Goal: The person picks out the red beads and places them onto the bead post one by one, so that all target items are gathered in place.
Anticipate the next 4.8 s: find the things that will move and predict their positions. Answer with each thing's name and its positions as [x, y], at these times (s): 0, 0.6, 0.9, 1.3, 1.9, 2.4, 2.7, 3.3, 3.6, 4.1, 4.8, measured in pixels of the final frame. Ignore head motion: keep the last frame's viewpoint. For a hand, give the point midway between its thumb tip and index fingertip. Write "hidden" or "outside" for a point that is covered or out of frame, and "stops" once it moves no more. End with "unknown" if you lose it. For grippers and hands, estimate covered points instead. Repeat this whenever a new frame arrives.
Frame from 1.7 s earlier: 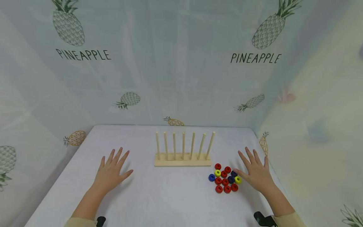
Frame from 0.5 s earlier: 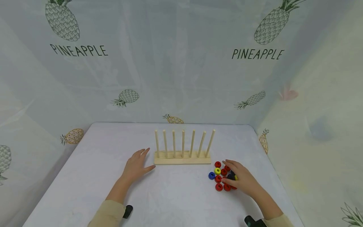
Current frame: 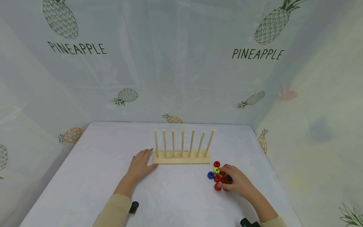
red bead: [218, 187] [218, 187] [218, 186] [218, 186] [216, 182] [211, 176] [207, 174] [197, 164] [194, 160] [189, 152] [185, 139]
right hand: [220, 180] [218, 190] [218, 192] [218, 192] [216, 187] [211, 180] [207, 178] [197, 168] [193, 164] [188, 156] [184, 142]

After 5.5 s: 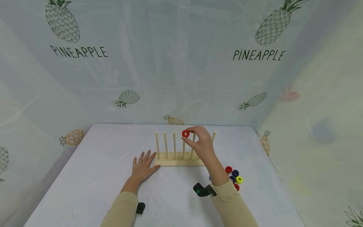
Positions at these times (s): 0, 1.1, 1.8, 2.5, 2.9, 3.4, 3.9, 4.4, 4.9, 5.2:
red bead: [185, 134] [184, 132] [184, 132] [184, 134] [184, 158] stops
right hand: [185, 136] [183, 133] [183, 134] [183, 134] [183, 134] [190, 138] [199, 147] [212, 157] [222, 168] [225, 172]

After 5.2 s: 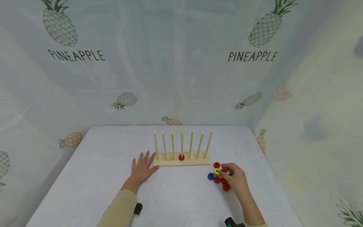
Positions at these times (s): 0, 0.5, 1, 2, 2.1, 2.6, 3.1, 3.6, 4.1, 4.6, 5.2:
red bead: [217, 180] [217, 180] [218, 179] [218, 179] [218, 178] [220, 173] [216, 165] [207, 157] [199, 147] [190, 139] [184, 133]
right hand: [222, 171] [221, 178] [220, 182] [219, 183] [219, 183] [221, 178] [217, 169] [208, 160] [199, 150] [190, 141] [184, 135]

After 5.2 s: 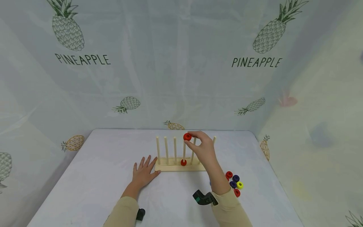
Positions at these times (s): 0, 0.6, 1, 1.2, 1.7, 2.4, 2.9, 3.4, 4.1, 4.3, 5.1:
red bead: [187, 137] [186, 136] [186, 135] [185, 136] [186, 136] [185, 138] [185, 138] [185, 139] [185, 139] [185, 139] [184, 160]
right hand: [187, 139] [185, 138] [185, 138] [185, 137] [184, 138] [184, 139] [184, 140] [185, 141] [185, 141] [185, 141] [194, 148]

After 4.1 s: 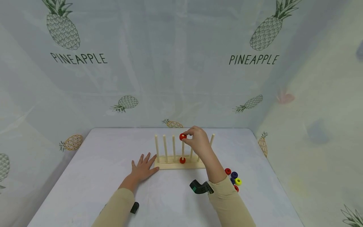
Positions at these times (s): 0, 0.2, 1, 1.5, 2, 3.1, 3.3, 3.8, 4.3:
red bead: [183, 137] [183, 137] [183, 158] stops
right hand: [183, 139] [183, 139] [192, 146] [205, 159] [214, 168] [227, 188] [228, 189] [228, 192] [229, 194]

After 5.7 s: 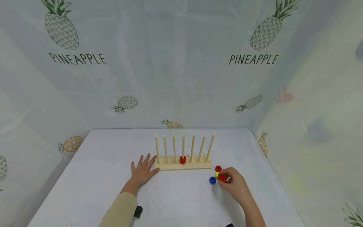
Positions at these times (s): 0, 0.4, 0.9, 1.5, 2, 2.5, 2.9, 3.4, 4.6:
red bead: [222, 178] [216, 170] [210, 160] [203, 152] [196, 144] [190, 137] [187, 135] [185, 134] [182, 155]
right hand: [221, 180] [215, 174] [209, 164] [201, 155] [194, 146] [189, 140] [187, 138] [185, 137] [184, 138]

